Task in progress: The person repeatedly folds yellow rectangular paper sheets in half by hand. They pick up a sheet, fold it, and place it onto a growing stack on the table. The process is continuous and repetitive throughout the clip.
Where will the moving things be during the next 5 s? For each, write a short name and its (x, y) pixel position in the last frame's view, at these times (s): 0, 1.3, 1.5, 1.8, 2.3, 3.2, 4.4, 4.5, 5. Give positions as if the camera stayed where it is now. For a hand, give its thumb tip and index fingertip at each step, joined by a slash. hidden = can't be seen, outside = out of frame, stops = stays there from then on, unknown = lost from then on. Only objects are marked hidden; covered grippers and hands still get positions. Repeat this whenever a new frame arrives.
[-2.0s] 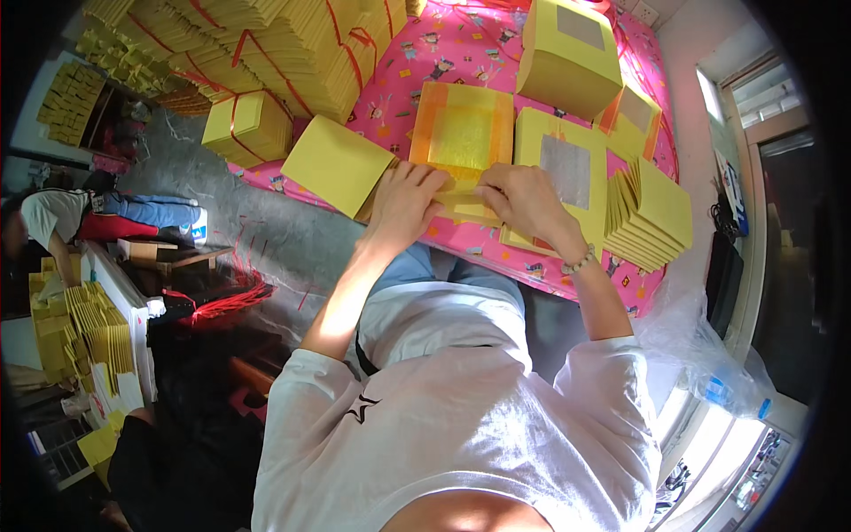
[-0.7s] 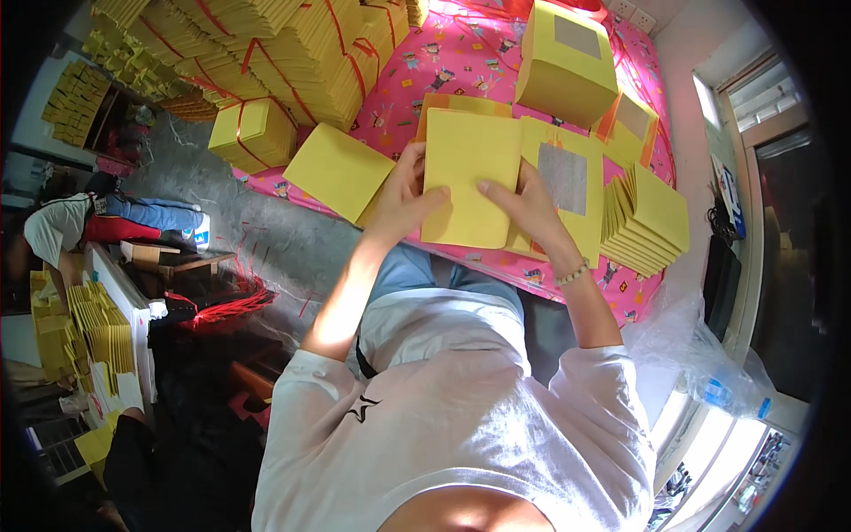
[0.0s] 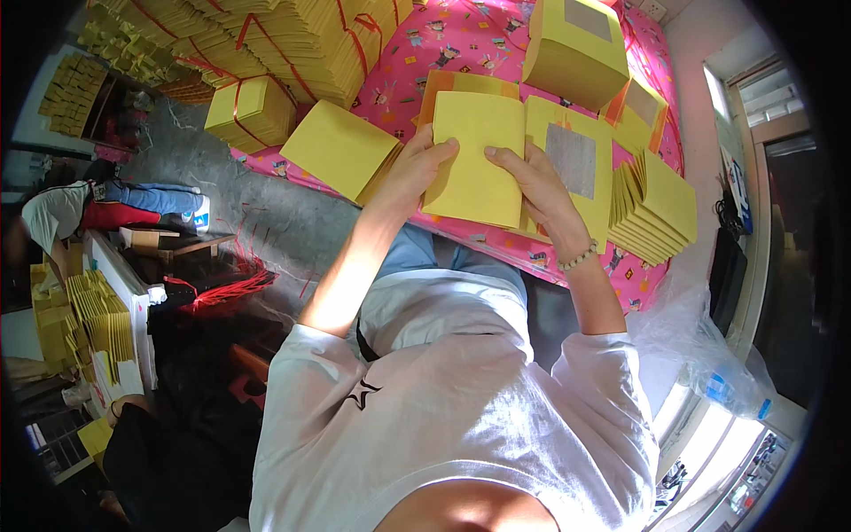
yellow paper sheet with gold foil: (477, 158) (484, 166) (482, 169) (475, 180) (464, 187) (445, 177) (400, 180) (390, 175) (332, 144)
left hand: (458, 140)/(460, 122) (458, 156)/(458, 133) (458, 155)/(456, 131) (454, 166)/(455, 137) (440, 171)/(444, 149) (424, 160)/(425, 140) (381, 172)/(378, 151) (370, 169)/(368, 149) (309, 150)/(314, 140)
right hand: (489, 149)/(485, 139) (497, 172)/(493, 151) (501, 162)/(491, 156) (512, 150)/(496, 157) (498, 161)/(485, 172) (474, 189)/(470, 195) (450, 147)/(442, 148) (446, 147)/(437, 146) (402, 147)/(390, 136)

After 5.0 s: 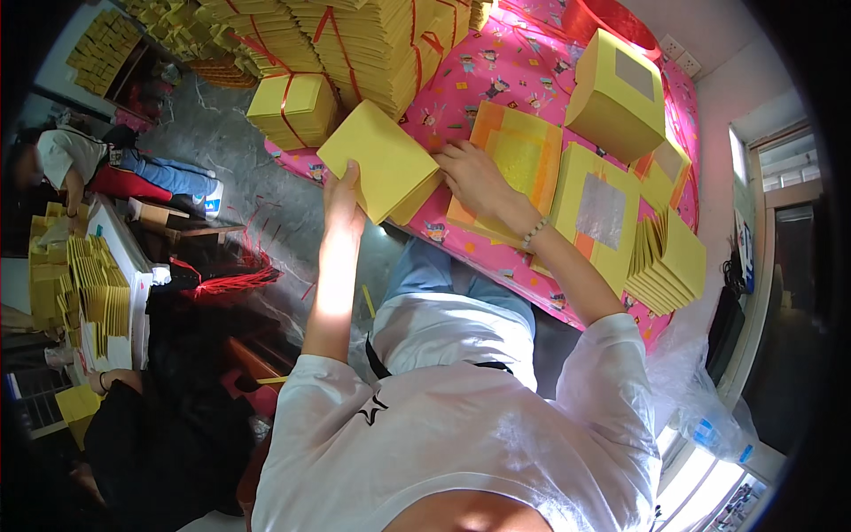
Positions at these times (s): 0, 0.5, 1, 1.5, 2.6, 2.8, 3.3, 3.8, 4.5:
yellow paper sheet with gold foil: (515, 160) (515, 160) (515, 160) (515, 160) (528, 177) (526, 177) (526, 178) (545, 162) (558, 187)
left hand: (351, 159)/(355, 150) (364, 166)/(362, 158) (368, 164)/(358, 162) (360, 168)/(327, 173) (453, 218)/(464, 208) (454, 214)/(462, 208) (460, 215)/(463, 209) (478, 193)/(489, 177) (492, 189)/(486, 153)
right hand: (444, 173)/(433, 160) (437, 173)/(433, 157) (434, 167)/(439, 158) (480, 189)/(486, 171) (517, 224)/(524, 226) (518, 222)/(524, 226) (517, 219)/(527, 223) (542, 191)/(569, 165) (526, 212)/(531, 178)

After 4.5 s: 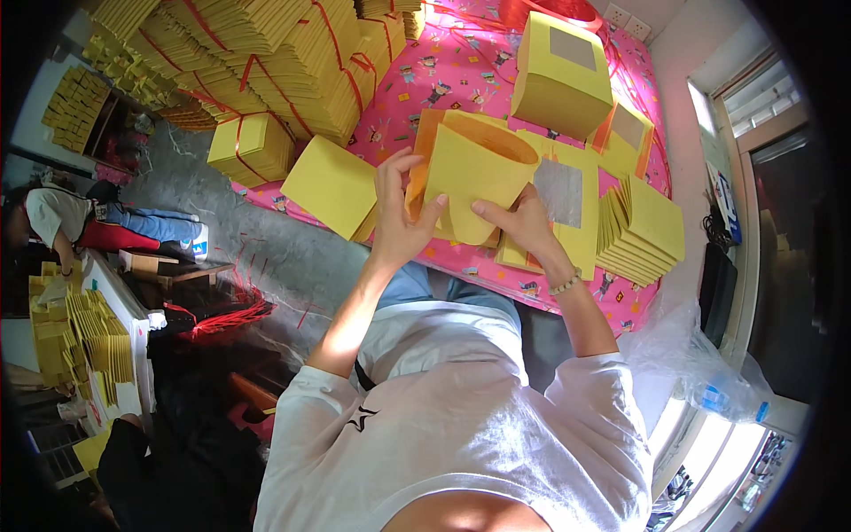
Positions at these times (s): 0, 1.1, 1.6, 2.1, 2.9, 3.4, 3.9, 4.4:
yellow paper sheet with gold foil: (475, 177) (468, 192) (467, 198) (474, 206) (458, 199) (453, 209) (442, 216) (415, 211)
left hand: (436, 192)/(424, 159) (446, 185)/(454, 167) (451, 187)/(455, 169) (453, 203)/(452, 183) (435, 183)/(444, 170) (430, 193)/(438, 183) (414, 201)/(420, 186) (389, 201)/(394, 194)
right hand: (472, 208)/(476, 173) (480, 181)/(474, 174) (476, 200)/(482, 173) (480, 211)/(483, 187) (476, 170)/(470, 176) (483, 157)/(481, 174) (464, 202)/(460, 202) (441, 226)/(439, 224)

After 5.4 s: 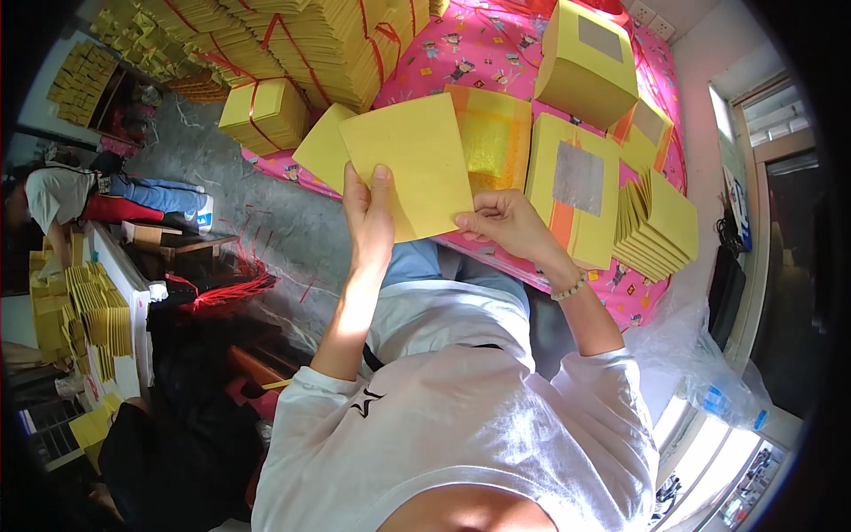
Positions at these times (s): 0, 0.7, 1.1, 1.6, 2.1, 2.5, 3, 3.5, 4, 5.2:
yellow paper sheet with gold foil: (410, 166) (422, 215) (332, 155) (340, 151) (352, 151) stops
left hand: (383, 167)/(384, 152) (396, 206)/(397, 186) (300, 174)/(312, 159) (315, 163)/(317, 149) (328, 162)/(329, 151) (334, 163)/(333, 150) (334, 161)/(331, 153) (332, 165)/(308, 165) (325, 170)/(292, 166) (433, 204)/(442, 178)
right hand: (460, 218)/(460, 223) (455, 171)/(457, 181) (687, 379)/(608, 383) (719, 475)/(662, 495) (763, 447)/(651, 503) (628, 404)/(600, 374) (498, 216)/(507, 191) (498, 213)/(509, 210) (505, 202)/(512, 202) (505, 198)/(514, 201)

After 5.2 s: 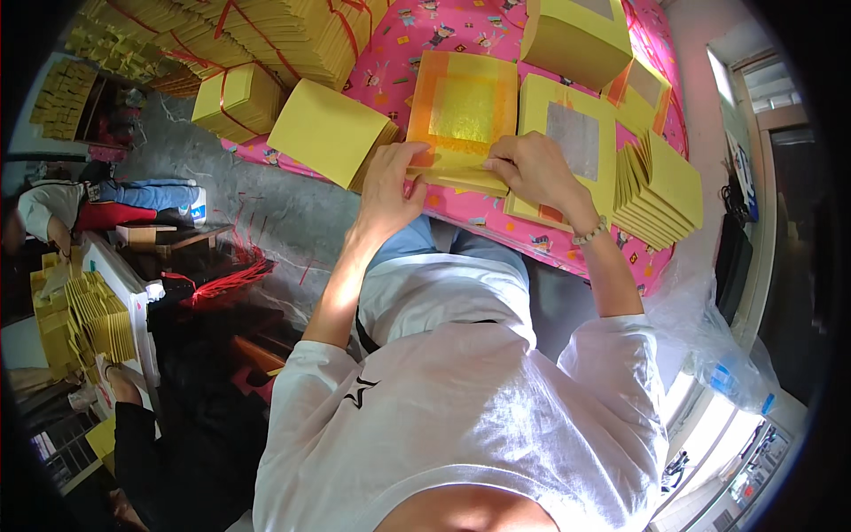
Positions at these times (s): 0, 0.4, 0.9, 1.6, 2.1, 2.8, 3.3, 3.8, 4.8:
yellow paper sheet with gold foil: (463, 117) (462, 112) (477, 88) (479, 127) (471, 135) (474, 127) (466, 123) (469, 127) (481, 144)
left hand: (417, 176)/(423, 148) (427, 175)/(438, 152) (430, 136)/(436, 116) (425, 146)/(402, 107) (441, 130)/(448, 107) (453, 137)/(445, 107) (447, 121)/(444, 98) (451, 114)/(460, 103) (457, 139)/(447, 112)
right hand: (493, 165)/(504, 167) (493, 163)/(503, 163) (512, 124)/(543, 91) (478, 157)/(483, 121) (475, 136)/(480, 118) (471, 150)/(482, 114) (475, 125)/(480, 105) (481, 110)/(478, 107) (494, 153)/(505, 107)

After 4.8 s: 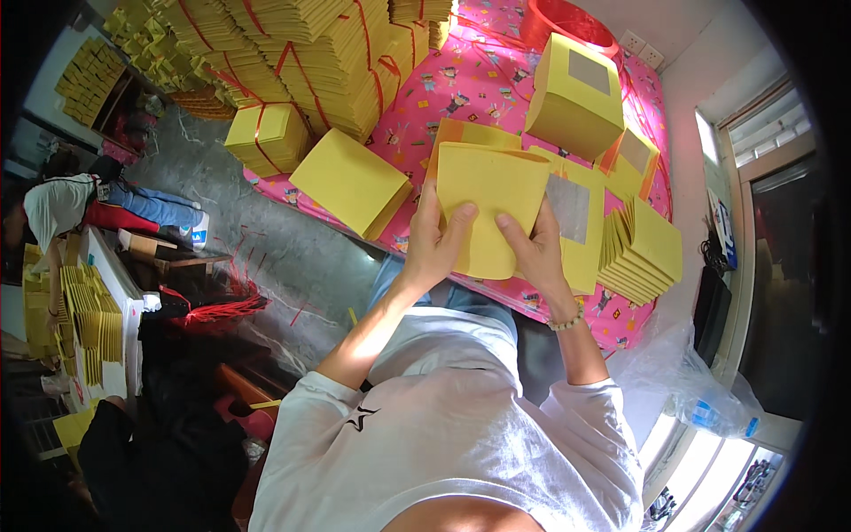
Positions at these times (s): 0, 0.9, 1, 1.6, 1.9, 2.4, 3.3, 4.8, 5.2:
yellow paper sheet with gold foil: (488, 209) (461, 217) (459, 218) (439, 228) (433, 214) (431, 200) (383, 190) (346, 173) (352, 181)
left hand: (469, 203)/(462, 178) (447, 204)/(443, 183) (445, 205)/(441, 183) (424, 213)/(422, 195) (416, 198)/(416, 180) (416, 185)/(414, 170) (369, 189)/(355, 174) (322, 177)/(328, 176) (334, 184)/(338, 183)
right hand: (498, 217)/(510, 177) (496, 176)/(490, 179) (497, 175)/(491, 179) (478, 184)/(471, 200) (460, 197)/(457, 204) (450, 209)/(448, 214) (435, 234)/(436, 240) (377, 152)/(382, 149) (376, 161)/(380, 151)

